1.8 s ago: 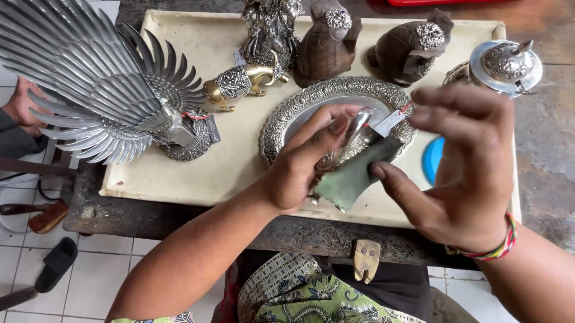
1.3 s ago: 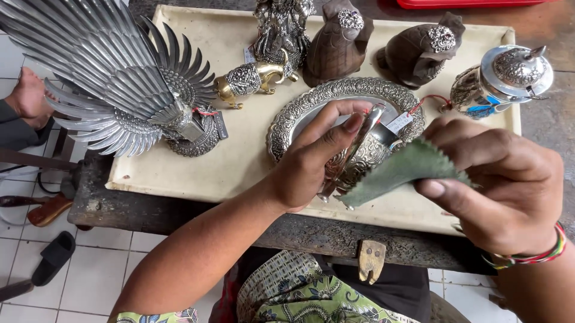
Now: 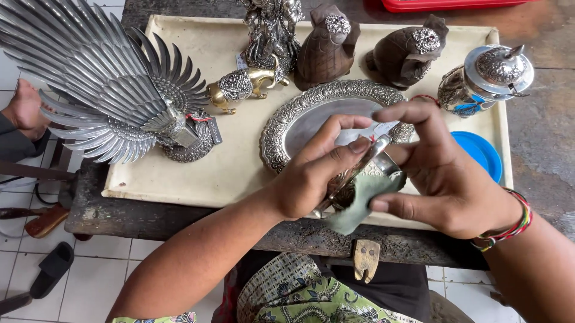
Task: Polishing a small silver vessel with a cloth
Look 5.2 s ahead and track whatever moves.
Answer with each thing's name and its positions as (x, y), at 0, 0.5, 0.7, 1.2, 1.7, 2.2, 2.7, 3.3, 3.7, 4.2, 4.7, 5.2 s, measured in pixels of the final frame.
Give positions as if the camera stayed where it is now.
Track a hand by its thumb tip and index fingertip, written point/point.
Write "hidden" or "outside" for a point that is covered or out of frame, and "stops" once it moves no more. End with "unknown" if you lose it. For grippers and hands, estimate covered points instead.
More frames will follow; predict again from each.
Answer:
small engraved silver jug with handle: (364, 172) (360, 163) (371, 169) (367, 169) (361, 170) (371, 170) (375, 166) (372, 162) (370, 164) stops
green polishing cloth: (364, 199) (366, 184) (351, 194) (358, 194) (366, 192) (351, 200) (371, 195) (377, 190) (374, 207) (370, 202) (374, 204) (375, 202)
left hand: (359, 146)/(374, 128) (356, 143)/(369, 129) (358, 158)/(367, 128) (357, 153)/(369, 124) (353, 138)/(367, 124) (362, 142)/(367, 122) (377, 134)/(384, 121) (380, 216)/(386, 117) (377, 192)/(387, 126) (361, 193)/(375, 130) (364, 213)/(378, 126) (355, 209)/(378, 125)
right hand: (378, 206)/(376, 125) (384, 180)/(370, 106) (368, 179)/(361, 136) (380, 166)/(369, 108) (377, 185)/(373, 104) (363, 189)/(360, 113) (381, 175)/(378, 106) (391, 183)/(389, 100) (385, 187)/(385, 104) (394, 191)/(372, 122) (382, 182)/(371, 113) (382, 177)/(374, 108)

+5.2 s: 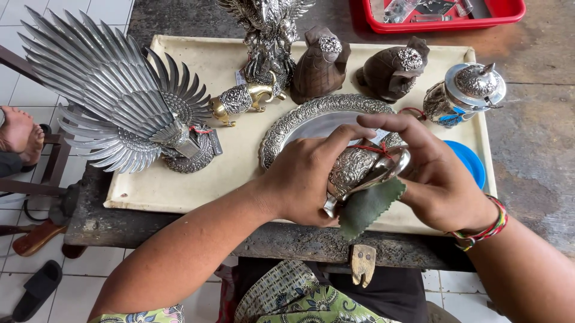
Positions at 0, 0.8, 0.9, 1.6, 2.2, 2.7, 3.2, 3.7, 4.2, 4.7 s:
small engraved silver jug with handle: (361, 170) (360, 169) (358, 168) (358, 168) (351, 160) (348, 160) (355, 166) (357, 166) (344, 143) (350, 147)
green polishing cloth: (369, 205) (369, 202) (371, 198) (372, 193) (374, 180) (368, 180) (370, 212) (363, 213) (320, 198) (349, 184)
left hand: (351, 212)/(370, 133) (359, 214)/(364, 135) (351, 210)/(370, 138) (355, 214)/(370, 137) (365, 211)/(366, 126) (352, 203)/(359, 123) (346, 197)/(364, 129) (363, 208)/(368, 131) (351, 177)/(341, 112) (350, 202)/(355, 115)
right hand: (375, 181)/(365, 118) (373, 173)/(363, 126) (380, 173)/(369, 118) (388, 181)/(365, 109) (399, 163)/(383, 111) (389, 161)/(383, 145) (382, 191)/(368, 115) (382, 189)/(369, 109) (374, 202)/(378, 169) (387, 170)/(397, 163)

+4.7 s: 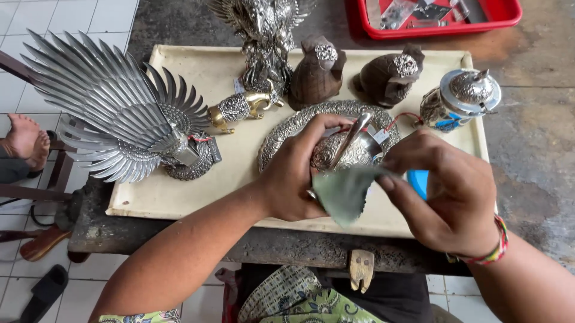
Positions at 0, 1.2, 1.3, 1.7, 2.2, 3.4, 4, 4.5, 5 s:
small engraved silver jug with handle: (346, 154) (342, 171) (335, 165) (346, 168) (345, 171) (353, 169) (343, 171) (349, 179) (340, 178)
green polishing cloth: (345, 190) (367, 179) (364, 177) (354, 202) (360, 200) (347, 214) (366, 200) (376, 185) (368, 193)
left hand: (347, 208)/(351, 122) (359, 224)/(360, 144) (335, 208)/(357, 134) (355, 219)/(365, 141) (348, 226)/(365, 146) (366, 195)/(358, 138) (361, 229)/(361, 141) (363, 221)/(364, 143) (354, 227)/(360, 145)
right hand: (382, 177)/(392, 170) (375, 163)/(361, 176) (376, 174)/(368, 177) (373, 186)/(367, 191) (377, 186)/(363, 192) (350, 195)/(344, 158) (376, 167)/(357, 172) (381, 159)/(380, 182) (378, 177)/(365, 186)

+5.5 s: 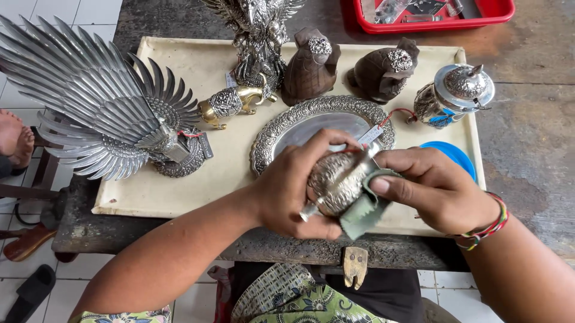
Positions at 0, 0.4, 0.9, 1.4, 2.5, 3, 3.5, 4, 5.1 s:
small engraved silver jug with handle: (340, 182) (344, 190) (345, 187) (345, 194) (350, 198) (343, 184) (342, 175) (341, 176) (354, 158)
green polishing cloth: (368, 206) (368, 199) (364, 215) (369, 188) (361, 188) (371, 179) (377, 168) (380, 174) (396, 155)
left hand: (340, 229)/(356, 150) (360, 234)/(364, 153) (355, 225)/(361, 148) (359, 226)/(361, 152) (360, 234)/(366, 157) (357, 230)/(362, 152) (358, 222)/(373, 141) (357, 228)/(367, 140) (361, 205)/(353, 123)
right hand: (374, 185)/(368, 197) (366, 190)/(364, 198) (362, 191)/(363, 197) (362, 169)/(364, 194) (367, 176)/(359, 186) (374, 171)/(375, 184) (377, 164)/(381, 179) (382, 173)/(388, 187) (397, 148)/(398, 146)

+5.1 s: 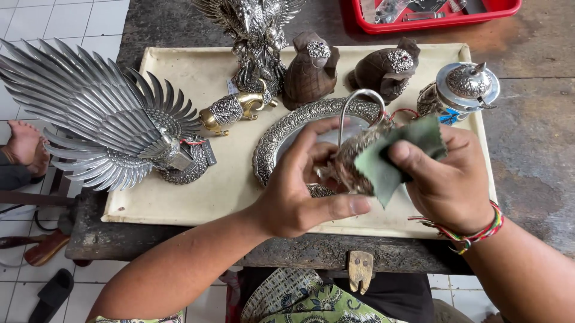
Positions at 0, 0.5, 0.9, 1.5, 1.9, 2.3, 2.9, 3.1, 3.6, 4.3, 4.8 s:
small engraved silver jug with handle: (352, 161) (341, 169) (342, 165) (343, 166) (341, 166) (347, 180) (341, 178) (343, 188) (340, 189) (344, 192) (345, 188)
green polishing cloth: (395, 157) (378, 175) (381, 173) (374, 176) (366, 188) (363, 213) (366, 195) (376, 206) (376, 206) (372, 216) (361, 210)
left hand: (359, 210)/(349, 127) (349, 202)/(353, 129) (342, 192)/(345, 133) (348, 202)/(356, 138) (362, 213)/(358, 139) (372, 246)/(375, 179) (368, 235)/(365, 162) (353, 239)/(370, 165) (354, 241)/(375, 173) (361, 250)/(374, 178) (360, 241)/(364, 170)
right hand: (396, 150)/(397, 148) (374, 169)/(375, 173) (376, 176)/(374, 172) (371, 170)/(388, 182) (359, 181)/(361, 180) (361, 212)/(391, 199) (366, 190)/(373, 185) (377, 209)/(377, 195) (375, 208)/(367, 205) (374, 211)/(386, 207) (370, 207)/(362, 135)

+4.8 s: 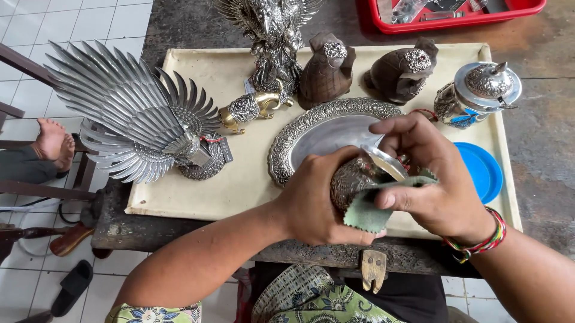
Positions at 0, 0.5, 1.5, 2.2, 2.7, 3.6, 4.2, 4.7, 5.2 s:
small engraved silver jug with handle: (359, 182) (357, 182) (357, 206) (354, 191) (355, 193) (351, 188) (354, 197) (356, 206) (359, 221)
green polishing cloth: (376, 205) (383, 210) (416, 219) (396, 207) (387, 219) (394, 191) (391, 201) (391, 215) (387, 228)
left hand: (374, 235)/(379, 165) (365, 239)/(379, 164) (355, 237)/(361, 180) (381, 220)/(364, 157) (375, 224)/(366, 162) (376, 217)/(354, 158) (350, 220)/(362, 168) (348, 228)/(364, 182) (350, 248)/(379, 188)
right hand: (385, 201)/(377, 131) (389, 210)/(393, 169) (392, 227)/(387, 190) (380, 177)/(380, 163) (376, 198)/(400, 191) (374, 177)/(388, 171) (378, 180)/(401, 186) (379, 202)/(384, 175) (379, 215)/(376, 184)

